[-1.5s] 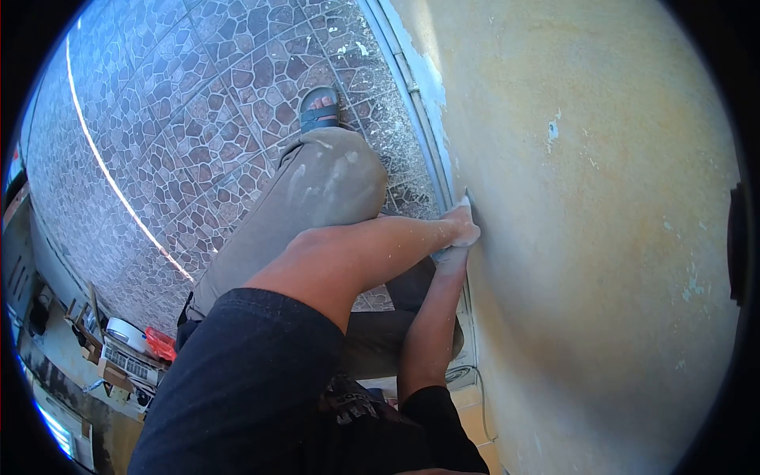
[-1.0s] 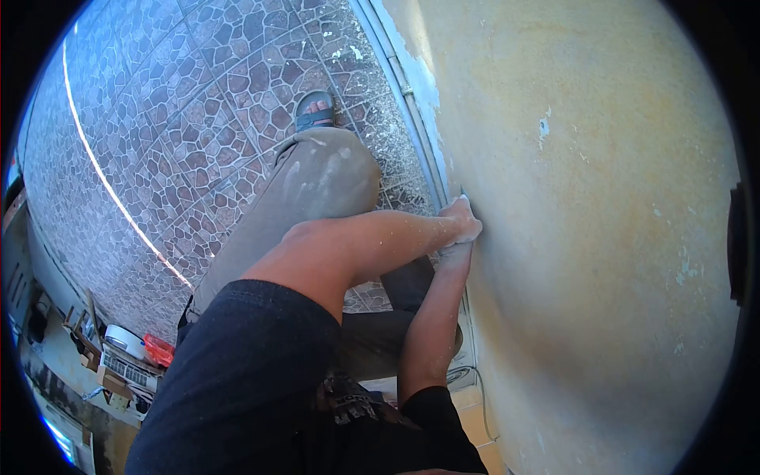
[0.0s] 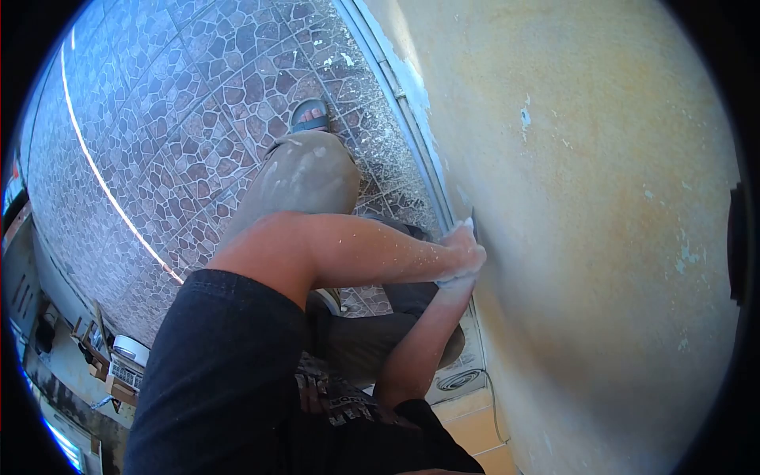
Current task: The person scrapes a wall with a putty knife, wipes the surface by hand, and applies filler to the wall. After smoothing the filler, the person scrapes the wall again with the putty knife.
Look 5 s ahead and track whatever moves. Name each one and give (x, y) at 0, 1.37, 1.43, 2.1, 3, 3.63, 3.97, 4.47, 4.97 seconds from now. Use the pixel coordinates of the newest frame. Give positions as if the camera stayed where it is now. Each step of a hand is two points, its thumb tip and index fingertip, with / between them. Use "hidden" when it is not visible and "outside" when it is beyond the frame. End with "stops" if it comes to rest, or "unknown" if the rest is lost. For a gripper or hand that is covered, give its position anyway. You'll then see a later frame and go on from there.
putty knife with blue handle: (463, 254) (452, 231) (451, 226) (469, 265) (468, 271) (467, 268) (464, 263) (452, 229) (459, 260)
left hand: (469, 241)/(463, 223) (464, 228)/(462, 212) (463, 216)/(456, 202) (478, 240)/(475, 228) (476, 240)/(481, 233) (475, 232)/(476, 228) (471, 229)/(473, 222) (460, 209)/(463, 205) (468, 228)/(470, 221)

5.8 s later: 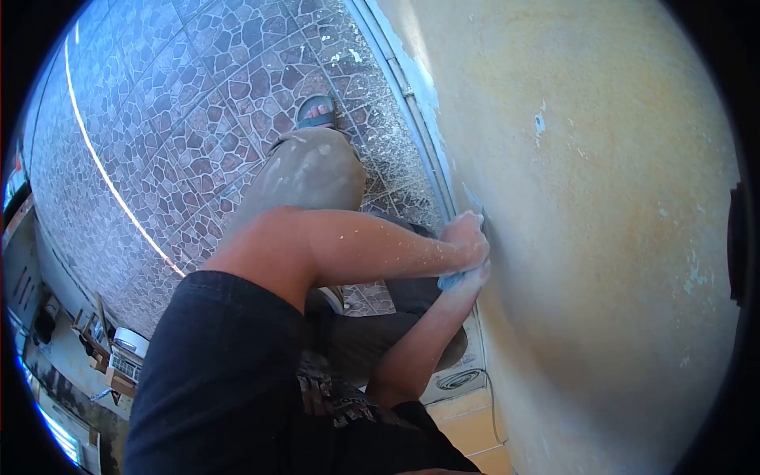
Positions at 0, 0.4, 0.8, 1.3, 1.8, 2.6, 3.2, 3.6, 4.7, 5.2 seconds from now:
putty knife with blue handle: (465, 264) (459, 242) (457, 239) (463, 258) (473, 298) (479, 301) (486, 283) (479, 298) (474, 275) (476, 295)
left hand: (474, 232)/(476, 223) (468, 219)/(470, 211) (469, 221)/(470, 208) (471, 225)/(471, 223) (486, 265)/(489, 259) (494, 262)/(496, 253) (493, 244)/(493, 236) (498, 265)/(498, 254) (486, 244)/(487, 233) (488, 261)/(492, 247)
right hand: (468, 232)/(459, 224) (473, 231)/(460, 216) (475, 222)/(459, 206) (476, 234)/(462, 220) (493, 264)/(481, 247) (493, 270)/(485, 259) (501, 254)/(488, 240) (500, 274)/(488, 259) (491, 258)/(477, 243) (497, 268)/(488, 252)

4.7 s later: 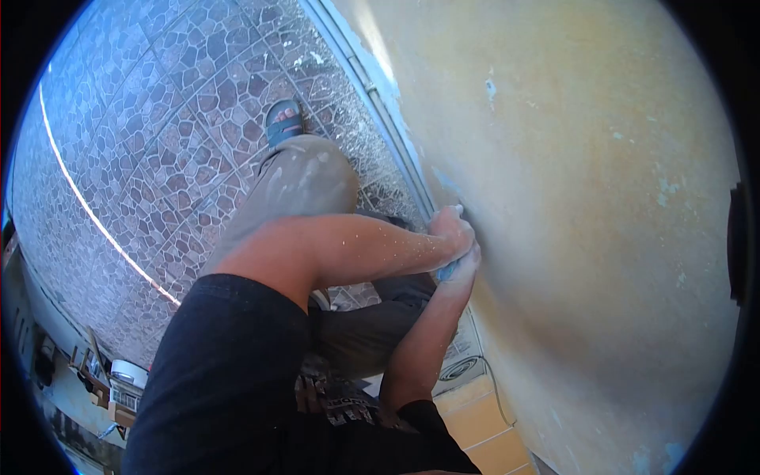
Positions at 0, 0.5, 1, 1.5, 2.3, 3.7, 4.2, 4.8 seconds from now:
putty knife with blue handle: (455, 254) (459, 271) (454, 250) (453, 255) (459, 268) (445, 236) (449, 247) (455, 267)
left hand: (461, 220)/(462, 210) (466, 235)/(468, 223) (461, 223)/(460, 212) (463, 226)/(461, 216) (466, 234)/(468, 226) (454, 212)/(453, 206) (452, 213)/(451, 207) (460, 237)/(458, 222)
right hand: (469, 236)/(454, 224) (476, 243)/(465, 229) (468, 234)/(452, 222) (474, 252)/(459, 238) (476, 245)/(461, 231) (456, 218)/(442, 210) (457, 219)/(441, 210) (450, 242)/(447, 240)

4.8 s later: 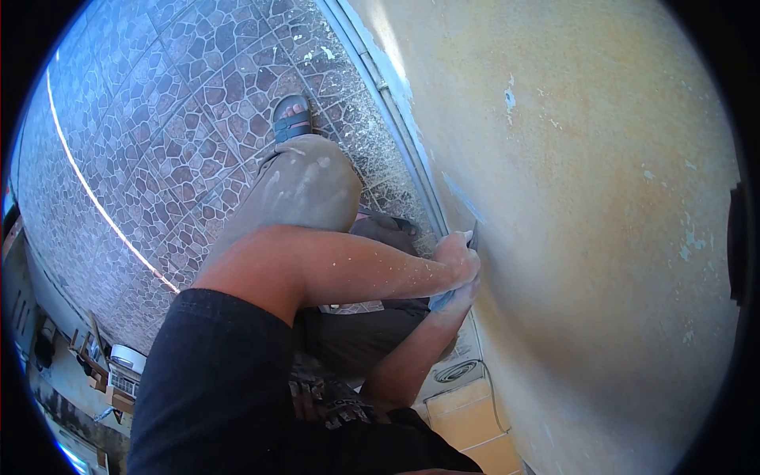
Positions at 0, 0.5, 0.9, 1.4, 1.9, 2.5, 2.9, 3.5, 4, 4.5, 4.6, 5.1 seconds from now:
putty knife with blue handle: (458, 278) (455, 248) (448, 245) (448, 241) (448, 252) (460, 270) (469, 264) (450, 243) (453, 249) (464, 275) (453, 239) (457, 256)
left hand: (465, 248)/(464, 232) (462, 226)/(461, 219) (459, 228)/(458, 217) (454, 219)/(452, 208) (457, 229)/(461, 222) (470, 236)/(467, 218) (471, 231)/(468, 215) (459, 214)/(458, 202) (463, 220)/(464, 208) (473, 239)/(473, 221) (462, 223)/(463, 207) (466, 225)/(467, 211)
right hand: (455, 251)/(452, 249) (466, 232)/(452, 222) (463, 229)/(449, 218) (462, 230)/(446, 218) (459, 236)/(447, 230) (472, 247)/(467, 250) (460, 244)/(456, 239) (460, 222)/(453, 223) (463, 228)/(455, 225) (471, 254)/(465, 242) (467, 235)/(459, 224) (466, 237)/(457, 230)

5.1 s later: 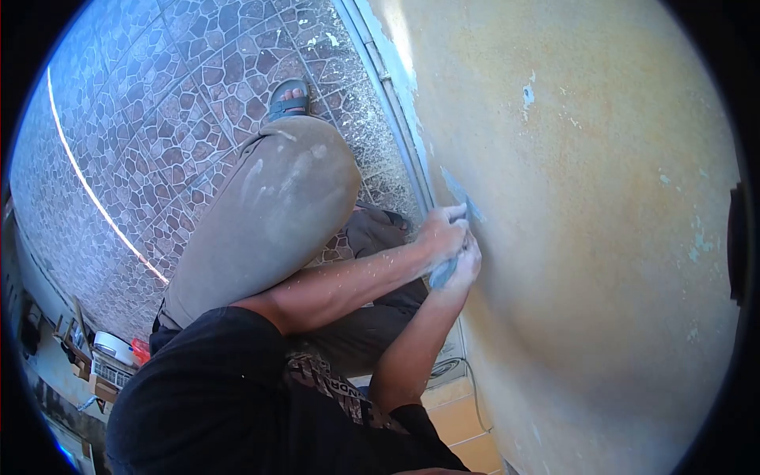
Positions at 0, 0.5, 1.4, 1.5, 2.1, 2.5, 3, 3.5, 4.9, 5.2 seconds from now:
putty knife with blue handle: (454, 252) (458, 263) (455, 240) (446, 223) (441, 228) (396, 283) (377, 282) (398, 283) (448, 266) (456, 272)
left hand: (465, 221)/(466, 207) (464, 229)/(467, 210) (453, 208)/(455, 191) (447, 202)/(449, 191) (443, 208)/(447, 197) (421, 178)/(415, 172) (472, 166)/(449, 172) (486, 173)/(465, 154) (470, 225)/(472, 219) (477, 234)/(482, 242)
right hand: (463, 234)/(454, 225) (473, 239)/(460, 227) (465, 220)/(453, 212) (463, 216)/(452, 208) (450, 208)/(438, 205) (428, 265)/(408, 267) (409, 277)/(391, 277) (421, 287)/(410, 275) (458, 267)/(461, 250) (470, 270)/(474, 250)

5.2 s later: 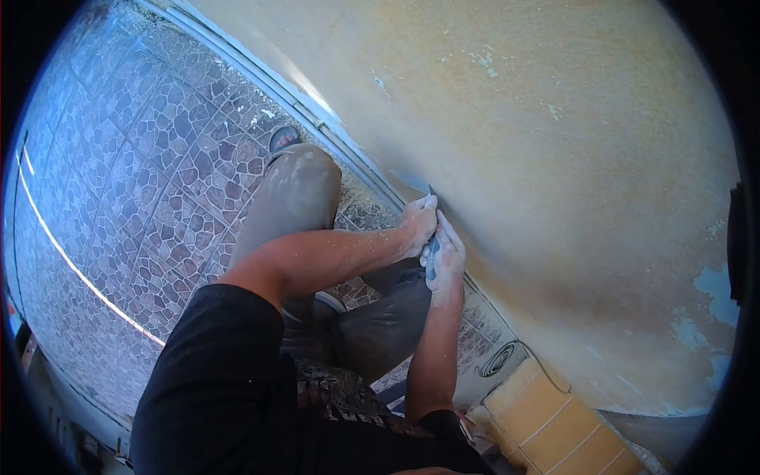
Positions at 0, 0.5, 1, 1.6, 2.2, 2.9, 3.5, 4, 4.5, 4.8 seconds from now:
putty knife with blue handle: (432, 236) (433, 236) (430, 231) (437, 239) (439, 228) (443, 232) (435, 229) (440, 236) (445, 234) (433, 221)
left hand: (433, 199)/(443, 205) (434, 197)/(442, 199) (433, 200)/(433, 189) (436, 210)/(439, 207) (435, 195)/(445, 209) (440, 197)/(446, 211) (434, 194)/(442, 208) (439, 200)/(445, 215) (444, 202)/(447, 216) (433, 193)/(439, 205)
right hand: (438, 226)/(436, 213) (438, 225)/(435, 211) (440, 214)/(432, 203) (443, 231)/(438, 215) (448, 218)/(443, 205) (449, 222)/(444, 206) (444, 216)/(441, 203) (448, 224)/(443, 209) (452, 223)/(449, 209) (440, 210)/(434, 200)

